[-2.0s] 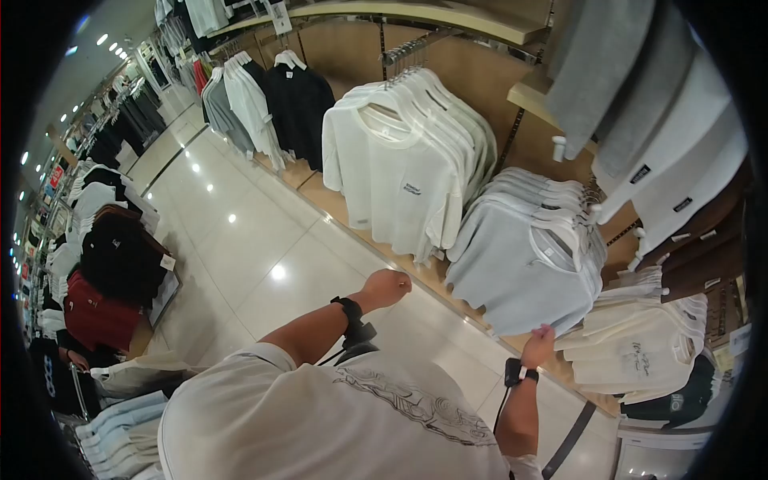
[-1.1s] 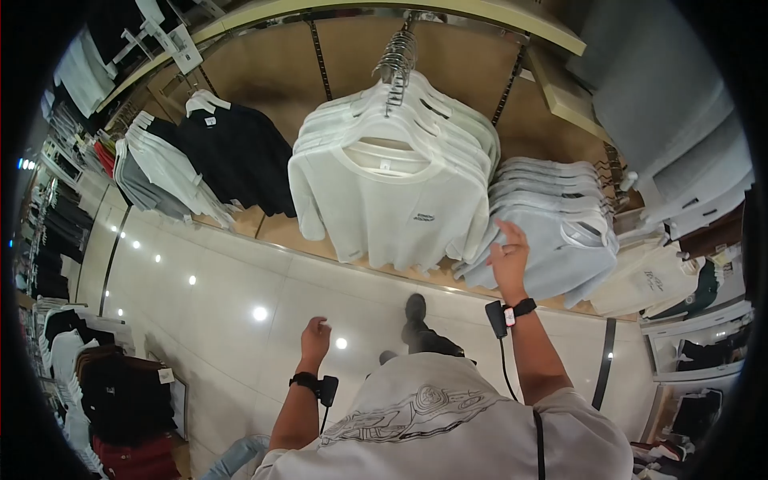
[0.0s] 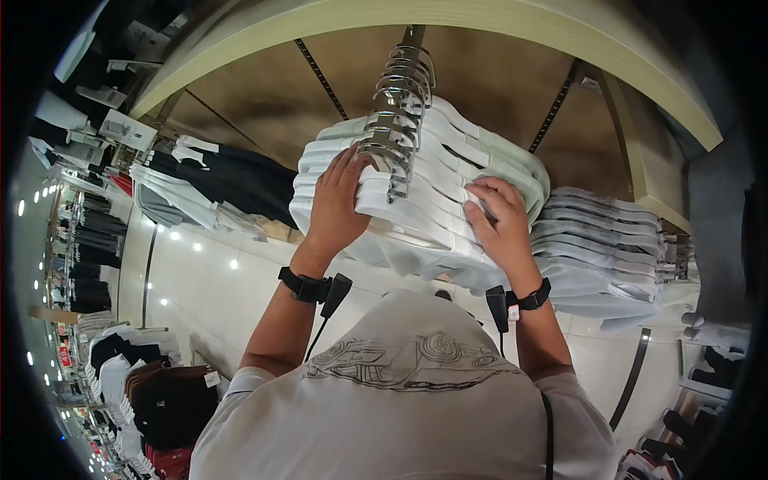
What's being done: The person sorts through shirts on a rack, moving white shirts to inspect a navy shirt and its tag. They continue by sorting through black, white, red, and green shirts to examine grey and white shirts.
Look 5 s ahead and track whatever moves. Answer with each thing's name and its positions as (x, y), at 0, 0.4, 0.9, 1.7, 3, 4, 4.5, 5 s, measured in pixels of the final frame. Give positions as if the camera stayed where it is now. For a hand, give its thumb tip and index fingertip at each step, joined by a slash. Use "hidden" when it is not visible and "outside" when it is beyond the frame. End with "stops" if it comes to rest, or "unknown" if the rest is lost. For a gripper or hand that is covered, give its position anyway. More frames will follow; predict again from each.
bunch of pale green shirts on hangers: (518, 170) (518, 170) (530, 158) (543, 173) (515, 331) (493, 337) (495, 324) (490, 325)
bunch of white shirts on hangers: (414, 210) (419, 207) (411, 208) (415, 216) (436, 203) (416, 217) (417, 198) (423, 198)
left hand: (361, 204)/(360, 154) (358, 203)/(365, 147) (361, 210)/(365, 152) (360, 218)/(357, 166) (395, 120)/(393, 100) (381, 179)/(375, 154) (382, 151)/(377, 123) (381, 136)/(384, 108)
right hand: (473, 204)/(474, 190) (470, 156)/(478, 118) (453, 145)/(452, 109) (559, 204)/(582, 186) (529, 329)/(548, 328) (523, 326)/(539, 326) (519, 332)/(535, 332) (514, 340)/(528, 339)

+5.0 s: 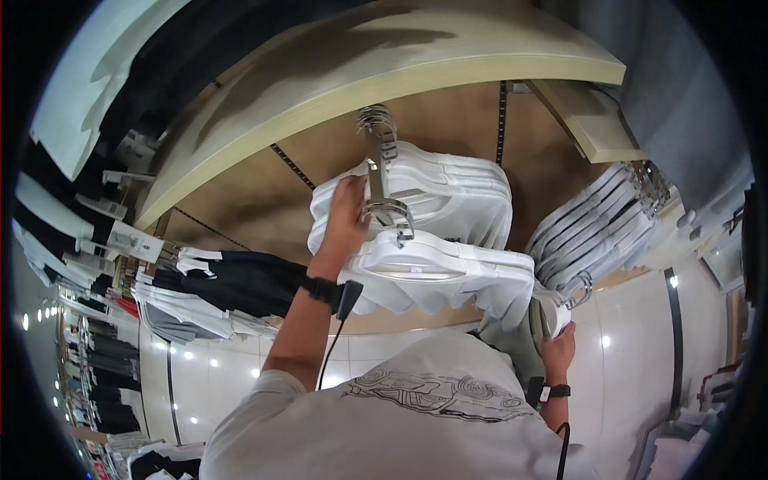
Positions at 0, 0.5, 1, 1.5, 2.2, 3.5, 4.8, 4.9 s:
bunch of pale green shirts on hangers: (523, 338) (524, 342) (526, 347) (535, 349) (441, 269) (423, 273) (434, 264) (434, 264)
bunch of white shirts on hangers: (422, 246) (424, 258) (415, 243) (419, 239) (380, 198) stops
left hand: (370, 203)/(364, 178) (383, 255)/(378, 231) (368, 210)/(367, 193) (372, 208)/(368, 194) (364, 211)/(348, 191) (361, 212)/(355, 189) (292, 377)/(290, 373) (289, 385)/(287, 381)
right hand: (550, 337)/(562, 330) (550, 335)/(561, 328) (546, 346)/(555, 335) (548, 351)/(550, 336) (465, 226)/(460, 202) (435, 231)/(426, 183) (315, 326)/(305, 319) (297, 330)/(287, 321)

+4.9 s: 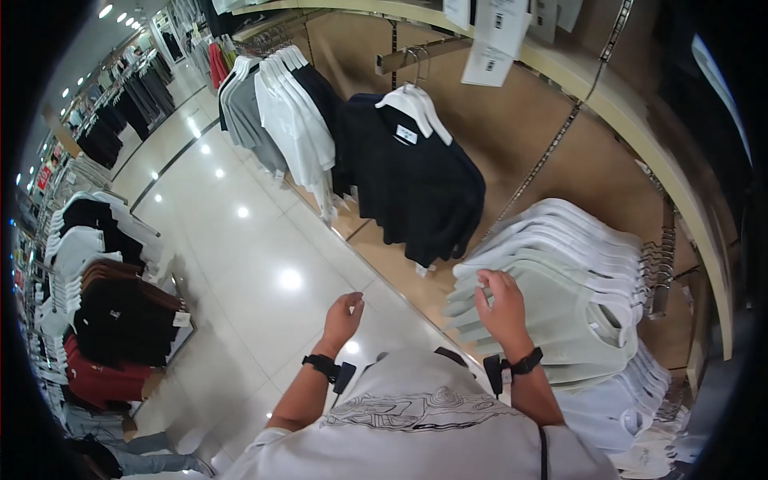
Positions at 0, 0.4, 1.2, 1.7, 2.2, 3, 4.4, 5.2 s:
navy shirt with yellow logo: (473, 174) (473, 174) (473, 174) (467, 168) (472, 153) (422, 363) (258, 94) (279, 178)
left hand: (362, 303)/(361, 297) (324, 286)/(323, 281) (350, 148)/(352, 130) (369, 116)/(373, 92) (368, 103)/(370, 93) (359, 105)/(357, 93) (181, 5)/outside (228, 139)/(229, 131)
right hand: (480, 290)/(482, 275) (456, 201)/(461, 178) (427, 158)/(437, 154) (440, 144)/(450, 138) (457, 139)/(468, 144) (442, 356)/(455, 352) outside (283, 158)/(299, 148)

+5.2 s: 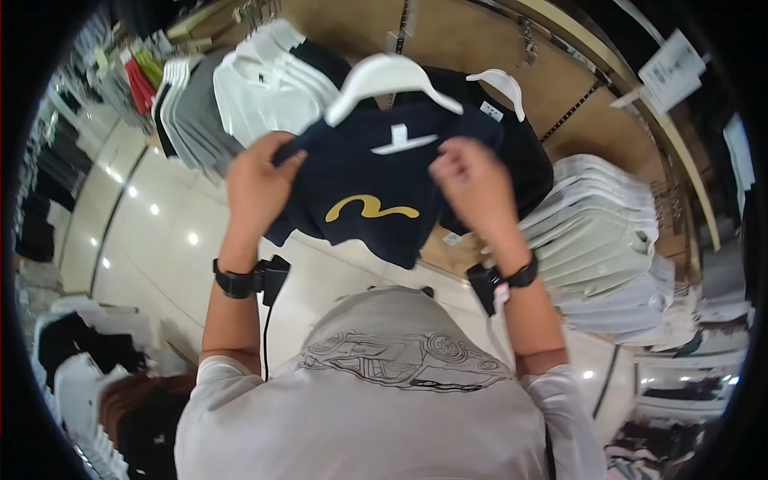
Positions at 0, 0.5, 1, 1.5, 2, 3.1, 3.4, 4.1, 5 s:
navy shirt with yellow logo: (372, 192) (403, 213) (419, 220) (388, 208) (344, 289) (416, 250) (383, 249) (404, 201) (458, 175)
left hand: (301, 154)/(295, 141) (404, 240)/(405, 217) (363, 172)/(359, 133) (352, 179)/(345, 155) (238, 320)/(246, 325) (368, 254)/(362, 237) (373, 254)/(366, 240) (402, 241)/(393, 223) (359, 230)/(351, 227)
right hand: (434, 169)/(447, 153) (421, 211)/(419, 202) (492, 234)/(484, 219) (504, 220)/(504, 204) (555, 344)/(535, 338) (485, 221)/(488, 197) (428, 265)/(427, 251) (417, 196)/(411, 178) (511, 149)/(519, 139)

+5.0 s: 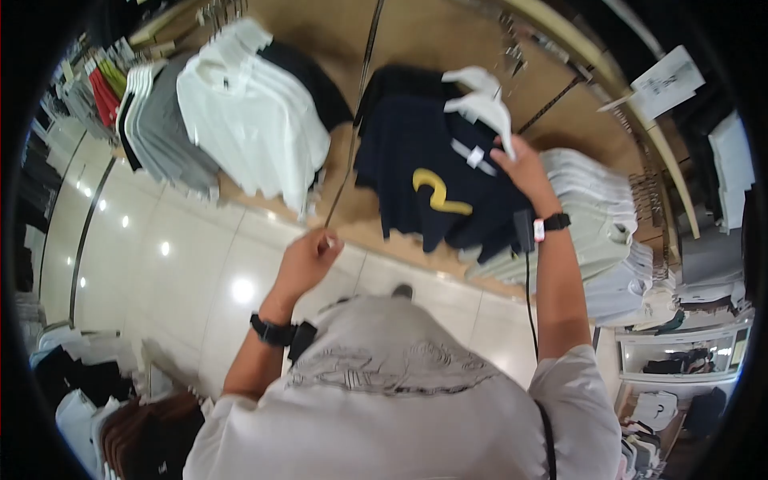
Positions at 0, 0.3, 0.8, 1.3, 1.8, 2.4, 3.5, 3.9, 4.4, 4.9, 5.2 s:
navy shirt with yellow logo: (438, 180) (424, 158) (412, 161) (464, 223) (451, 236) (431, 260) (455, 271) (460, 263) (450, 265) (467, 260) (463, 264)
left hand: (340, 246)/(331, 243) (322, 255)/(314, 255) (337, 271)/(332, 261) (406, 294)/(404, 281) (455, 282)/(450, 278) (442, 324)/(448, 316) (465, 379)/(470, 351) (460, 376)/(465, 349) (448, 336)/(451, 330) (466, 358)/(464, 356) (442, 342)/(443, 334)
right hand: (493, 153)/(500, 142) (484, 204)/(496, 196) (417, 247)/(424, 234) (507, 237)/(493, 224) (433, 344)/(439, 324) (478, 370)/(468, 358) (490, 379)/(481, 361) (487, 374)/(477, 355) (482, 368)/(480, 351) (453, 370)/(474, 339) (504, 368)/(490, 353)

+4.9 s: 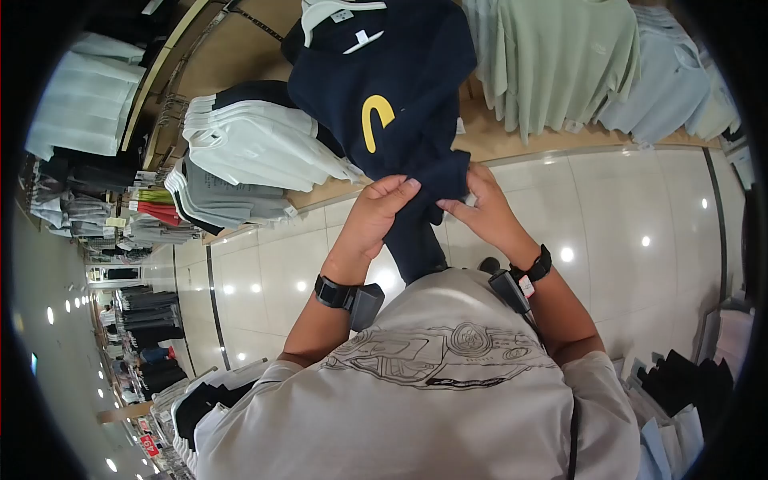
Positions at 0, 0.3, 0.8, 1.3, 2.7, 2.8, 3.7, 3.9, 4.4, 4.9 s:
navy shirt with yellow logo: (390, 102) (397, 108) (396, 101) (383, 102) (379, 97) (378, 94) (383, 75) stops
left hand: (411, 179)/(421, 183) (412, 186)/(408, 176) (440, 194)/(426, 178) (404, 168)/(410, 176) (409, 198)/(409, 206) (406, 204)/(402, 213) (273, 218)/(278, 228) (260, 235)/(264, 242) (244, 233)/(249, 234) (196, 125)/(183, 125)
right hand: (439, 209)/(448, 166) (468, 168)/(445, 163) (487, 141)/(451, 136) (465, 161)/(464, 153) (448, 196)/(447, 199) (441, 195)/(444, 201) (345, 163)/(346, 159) (292, 161)/(294, 157) (224, 131)/(216, 115) (240, 122)/(232, 108)

